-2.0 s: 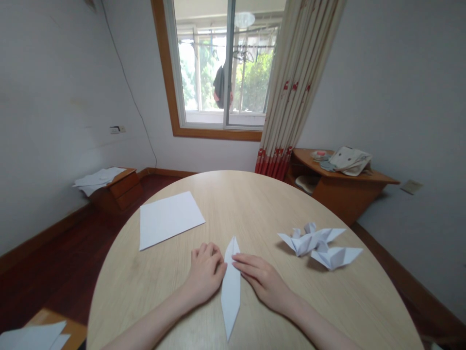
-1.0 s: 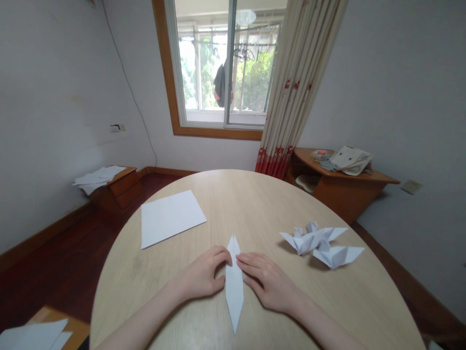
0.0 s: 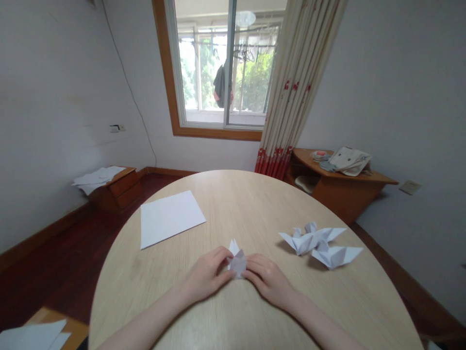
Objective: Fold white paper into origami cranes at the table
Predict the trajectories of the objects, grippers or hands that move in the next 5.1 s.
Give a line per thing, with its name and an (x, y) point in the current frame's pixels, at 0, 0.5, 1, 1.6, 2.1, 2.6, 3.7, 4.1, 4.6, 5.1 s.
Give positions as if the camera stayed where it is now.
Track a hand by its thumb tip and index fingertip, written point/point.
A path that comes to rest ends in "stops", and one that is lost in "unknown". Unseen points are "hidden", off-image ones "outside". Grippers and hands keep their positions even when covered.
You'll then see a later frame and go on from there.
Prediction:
white origami crane: (237, 262) (235, 261) (235, 261) (236, 261) (239, 260) (241, 251) (243, 254) (245, 255) (245, 253) (242, 253)
left hand: (234, 271)/(234, 265) (229, 271)/(233, 247) (232, 271)/(234, 268) (234, 276)/(237, 268) (236, 275)/(240, 267) (234, 263)/(235, 253) (248, 283)/(237, 269) (245, 276)/(240, 269) (243, 271)/(243, 266) (241, 274)/(240, 253)
right hand: (243, 269)/(235, 272) (245, 267)/(235, 251) (243, 268)/(232, 259) (244, 262)/(239, 257) (244, 259)/(247, 277) (246, 260)/(251, 272) (243, 266)/(243, 278) (242, 267)/(240, 277) (243, 265)/(245, 276) (244, 266)/(245, 266)

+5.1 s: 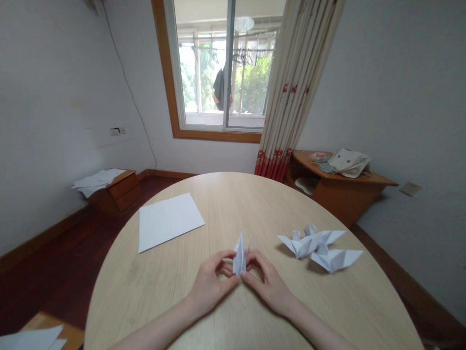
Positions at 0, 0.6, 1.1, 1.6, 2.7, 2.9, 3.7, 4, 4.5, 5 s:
white origami crane: (240, 257) (239, 260) (236, 268) (237, 276) stops
left hand: (240, 278)/(239, 257) (237, 273)/(237, 260) (235, 265)/(230, 254) (238, 266)/(238, 266) (238, 256)/(239, 268) (238, 259)/(241, 271) (243, 270)/(240, 272) (243, 270)/(241, 274) (242, 267)/(243, 276) (237, 261)/(234, 272)
right hand: (242, 270)/(244, 269) (243, 271)/(241, 267) (243, 279)/(239, 259) (240, 268)/(239, 258) (242, 256)/(243, 268) (242, 259)/(247, 274) (244, 259)/(246, 273) (245, 260)/(245, 272) (247, 263)/(245, 277) (246, 260)/(244, 273)

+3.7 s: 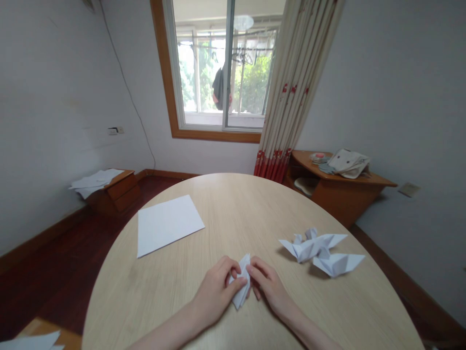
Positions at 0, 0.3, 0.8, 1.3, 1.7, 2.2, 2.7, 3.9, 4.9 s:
white origami crane: (242, 282) (243, 284) (243, 287) (242, 284) (243, 272) (242, 271) (241, 275) (240, 253) (242, 262)
left hand: (245, 276)/(241, 278) (245, 276)/(242, 280) (243, 273)/(244, 282) (238, 267)/(235, 278) (234, 263)/(232, 271) (235, 262)/(229, 262) (234, 269)/(232, 269) (222, 246)/(219, 251) (222, 255)/(218, 269)
right hand: (245, 264)/(247, 279) (246, 266)/(246, 278) (248, 270)/(246, 283) (247, 266)/(245, 279) (250, 265)/(253, 276) (262, 278)/(266, 287) (253, 268)/(254, 280) (264, 253)/(263, 261) (260, 253)/(260, 255)

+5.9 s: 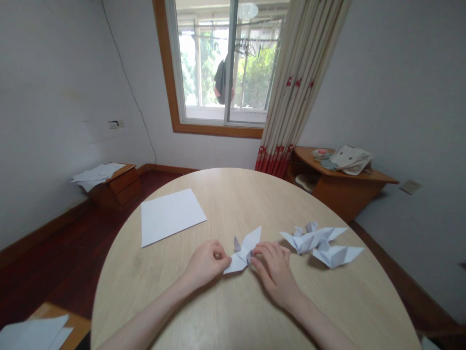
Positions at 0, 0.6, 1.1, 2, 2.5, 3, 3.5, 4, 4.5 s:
white origami crane: (244, 254) (243, 257) (245, 262) (243, 257) (242, 256) (241, 254) (246, 267) (254, 275) (283, 279)
left hand: (228, 259)/(227, 269) (227, 241)/(230, 244) (231, 256)/(241, 243) (229, 254)/(234, 256) (233, 255)/(232, 255) (230, 251)/(232, 257) (233, 257)/(235, 265) (245, 268)/(244, 260) (269, 297)/(253, 287)
right hand: (254, 257)/(252, 257) (258, 252)/(254, 257) (257, 250)/(254, 261) (255, 253)/(252, 262) (255, 253)/(252, 262) (254, 256)/(250, 266) (263, 247)/(259, 245) (261, 251)/(259, 239) (307, 256)/(310, 245)

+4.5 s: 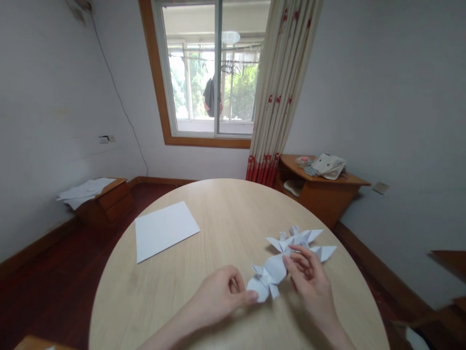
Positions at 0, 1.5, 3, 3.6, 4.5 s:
white origami crane: (267, 279) (311, 277) (316, 276) stops
left hand: (256, 297)/(243, 290) (289, 276)/(284, 294) (207, 237)/(208, 234) (182, 238)/(181, 229) (168, 231)/(167, 228)

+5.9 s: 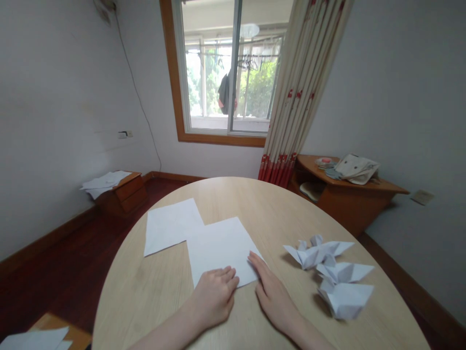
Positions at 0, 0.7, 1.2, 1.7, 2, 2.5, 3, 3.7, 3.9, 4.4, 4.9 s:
white square paper sheet: (222, 255) (231, 254) (232, 251) (237, 256) (237, 261) (237, 263) (237, 268) (237, 268) (236, 268) (229, 281) (227, 274)
left hand: (228, 294)/(239, 286) (214, 279)/(226, 268) (213, 283)/(224, 264) (220, 263)/(217, 255) (220, 260)/(214, 249) (227, 266)/(221, 244) (235, 280)/(225, 251) (232, 282)/(232, 255) (227, 277)/(228, 253) (222, 262)/(214, 241) (213, 261)/(219, 247)
right hand: (262, 287)/(246, 259) (262, 286)/(247, 266) (258, 272)/(251, 270) (266, 265)/(266, 276) (266, 264)/(267, 269) (260, 268)/(257, 253) (249, 280)/(244, 261) (244, 284)/(241, 259) (244, 286)/(241, 261) (244, 294)/(235, 268) (253, 275)/(250, 254)

